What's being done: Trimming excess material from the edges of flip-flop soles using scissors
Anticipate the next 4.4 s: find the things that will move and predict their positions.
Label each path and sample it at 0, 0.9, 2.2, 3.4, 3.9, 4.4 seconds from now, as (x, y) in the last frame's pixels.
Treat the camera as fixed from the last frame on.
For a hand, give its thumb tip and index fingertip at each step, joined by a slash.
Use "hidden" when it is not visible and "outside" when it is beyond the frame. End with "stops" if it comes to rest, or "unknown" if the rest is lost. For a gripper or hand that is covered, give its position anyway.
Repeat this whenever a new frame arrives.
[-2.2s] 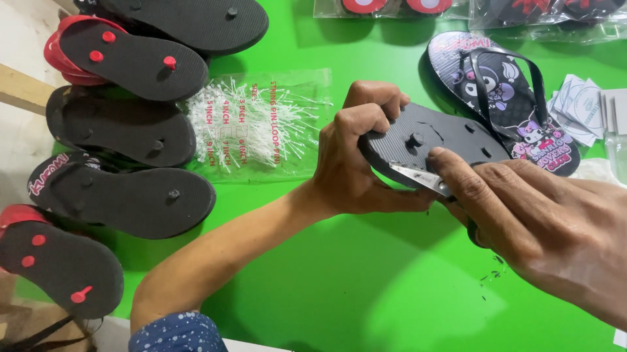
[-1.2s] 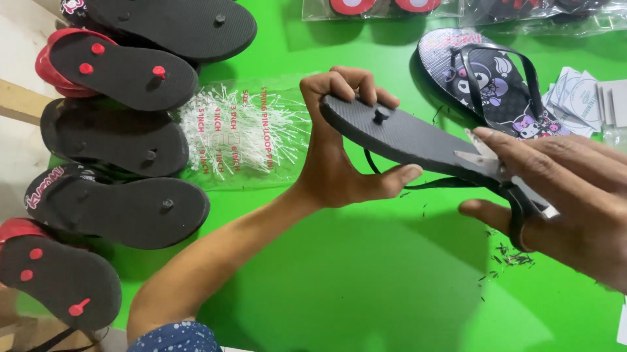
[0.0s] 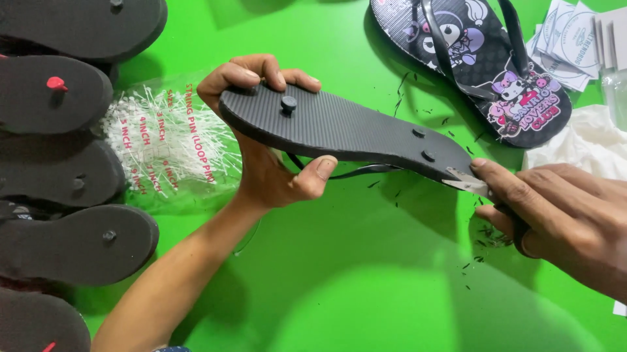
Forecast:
black Kuromi flip-flop: (358, 132) (350, 130) (281, 146) (289, 139) stops
black Kuromi flip-flop: (470, 59) (470, 59) (470, 59) (411, 93) (344, 64) (387, 33)
black-handled scissors: (492, 194) (480, 190) (553, 121) (501, 82) (585, 25) (562, 110)
left hand: (319, 151)/(252, 90) (318, 154)/(253, 94) (343, 133)/(307, 74) (325, 119)/(307, 77) (428, 92)/(390, 30) (401, 93)/outside
right hand: (485, 211)/(478, 161) (472, 216)/(463, 157) (517, 168)/(544, 108) (481, 121)/(489, 74) (517, 70)/(535, 13) (504, 168)/(510, 83)

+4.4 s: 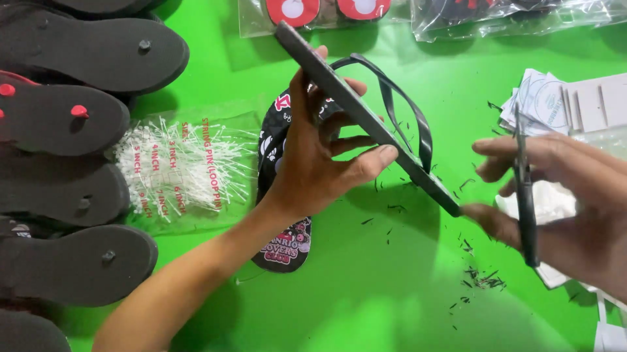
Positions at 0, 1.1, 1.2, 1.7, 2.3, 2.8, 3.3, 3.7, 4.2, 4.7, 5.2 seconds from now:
black Kuromi flip-flop: (370, 119) (359, 116) (358, 117) (361, 119) (368, 125) (370, 129) (345, 125) (334, 129) (353, 125) stops
black-handled scissors: (523, 181) (471, 214) (474, 215) (471, 217) (464, 216) (462, 214) (492, 204) (476, 221) (478, 219) (466, 220) (474, 213)
left hand: (385, 155)/(328, 57) (374, 158)/(316, 67) (372, 159)/(317, 68) (377, 165)/(319, 68) (384, 176)/(321, 71) (387, 176)/(324, 71) (293, 87)/(351, 79) (305, 170)/(306, 161) (349, 145)/(315, 69) (353, 145)/(316, 68) (357, 143)/(319, 67)
right hand: (475, 225)/(481, 152) (484, 230)/(465, 184) (489, 231)/(467, 185) (481, 241)/(463, 185) (460, 226)/(454, 180) (463, 224)/(454, 179) (464, 230)/(484, 177) (470, 236)/(466, 190) (493, 223)/(475, 190) (486, 229)/(463, 191) (466, 226)/(462, 181)

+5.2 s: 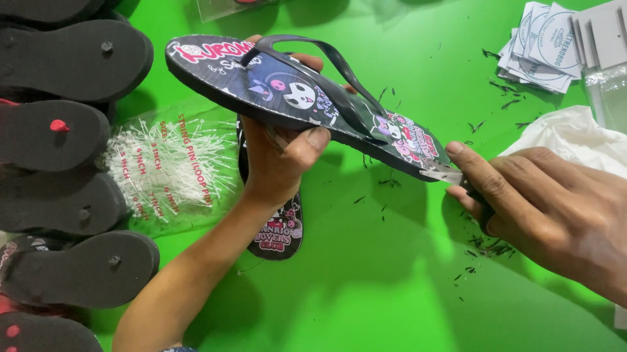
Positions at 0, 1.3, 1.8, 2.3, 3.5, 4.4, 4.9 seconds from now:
black Kuromi flip-flop: (309, 104) (309, 105) (304, 109) (320, 115) (417, 107) (408, 86) (442, 92)
black-handled scissors: (467, 183) (464, 186) (497, 168) (489, 180) (467, 208) (501, 187) (546, 170)
left hand: (329, 123)/(272, 45) (331, 128)/(268, 50) (287, 154)/(300, 151) (292, 159)/(284, 180) (395, 160)/(380, 79) (387, 169)/(372, 121) (389, 167)/(381, 121)
right hand: (461, 197)/(451, 149) (464, 202)/(448, 152) (462, 199)/(479, 130) (451, 217)/(462, 143) (430, 245)/(445, 184) (449, 227)/(460, 160) (475, 205)/(497, 142)

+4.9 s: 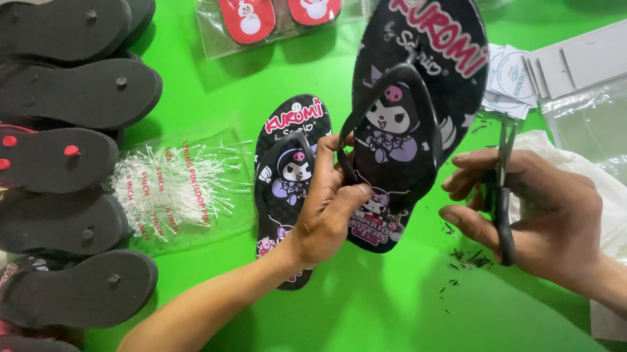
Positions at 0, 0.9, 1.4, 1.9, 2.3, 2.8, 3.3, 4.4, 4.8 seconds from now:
black Kuromi flip-flop: (409, 119) (439, 143) (434, 150) (360, 174) (363, 167) (353, 169) (360, 161) (344, 165) (346, 165)
black-handled scissors: (501, 186) (569, 122) (588, 107) (492, 165) (497, 169) (505, 183) hidden (484, 196) (486, 196)
left hand: (367, 185)/(360, 145) (379, 198)/(381, 161) (353, 176)/(375, 136) (393, 197)/(407, 169) (375, 202)/(388, 187) (383, 198)/(393, 191) (386, 188)/(397, 182) (377, 195)/(384, 199) (376, 198)/(384, 201)
right hand: (445, 219)/(459, 162) (505, 164)/(524, 119) (515, 153)/(538, 109) (462, 198)/(468, 171) (463, 207)/(469, 155) (455, 222)/(476, 152) (432, 325)/(446, 345) (466, 228)/(474, 172) (479, 220)/(473, 176)

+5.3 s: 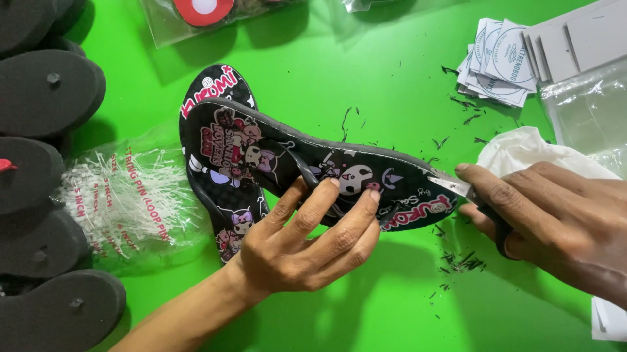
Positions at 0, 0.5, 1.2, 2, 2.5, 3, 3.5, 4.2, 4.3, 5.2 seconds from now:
black Kuromi flip-flop: (321, 168) (325, 170) (319, 167) (321, 169) (320, 175) (323, 176) (324, 181) (330, 179) (329, 180) (343, 164)
black-handled scissors: (474, 196) (473, 194) (468, 188) (464, 181) (465, 182) (451, 181) (442, 185) (434, 186) (434, 187) (500, 166)
left hand: (372, 227)/(377, 223) (374, 233)/(378, 228) (374, 238)/(382, 231) (382, 248)/(383, 233) (377, 256)/(381, 236) (379, 264)/(380, 243) (377, 269)/(380, 249) (379, 271)/(382, 250) (379, 272)/(382, 252) (393, 245)/(402, 236)
right hand: (475, 215)/(464, 167) (473, 213)/(461, 167) (469, 217)/(454, 161) (468, 204)/(445, 152) (476, 195)/(445, 154) (472, 192)/(434, 155) (467, 192)/(428, 155) (478, 179)/(422, 151) (475, 179)/(423, 154) (486, 202)/(466, 130)

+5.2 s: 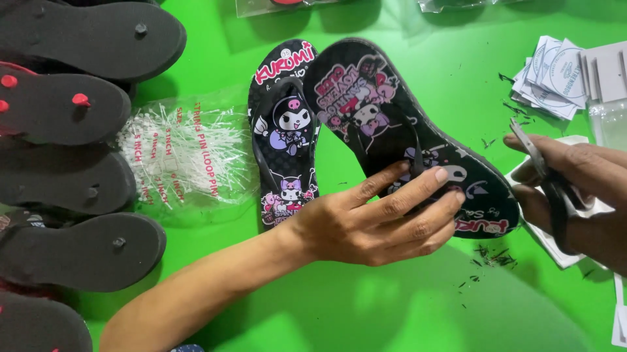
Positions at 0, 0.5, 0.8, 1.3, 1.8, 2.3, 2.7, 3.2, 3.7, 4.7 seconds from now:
black Kuromi flip-flop: (407, 145) (385, 146) (384, 145) (376, 153) (402, 156) (420, 148) (415, 149) stops
black-handled scissors: (544, 174) (522, 215) (512, 214) (499, 233) (504, 217) (522, 211) (517, 217) (518, 219) (516, 222) (512, 223)
left hand: (445, 225)/(457, 217) (429, 185)/(430, 181) (429, 186)/(430, 182) (413, 208)/(422, 183) (462, 218)/(453, 168) (495, 208)/(461, 158) (487, 211)/(455, 160) (485, 212)/(453, 164) stops
right hand: (523, 208)/(516, 137) (480, 248)/(486, 180) (470, 254)/(476, 179) (500, 217)/(476, 213) (513, 212)/(493, 179) (509, 210)/(507, 172) (503, 229)/(499, 173) (497, 232)/(496, 173) (490, 234)/(490, 179) (481, 233)/(487, 177)

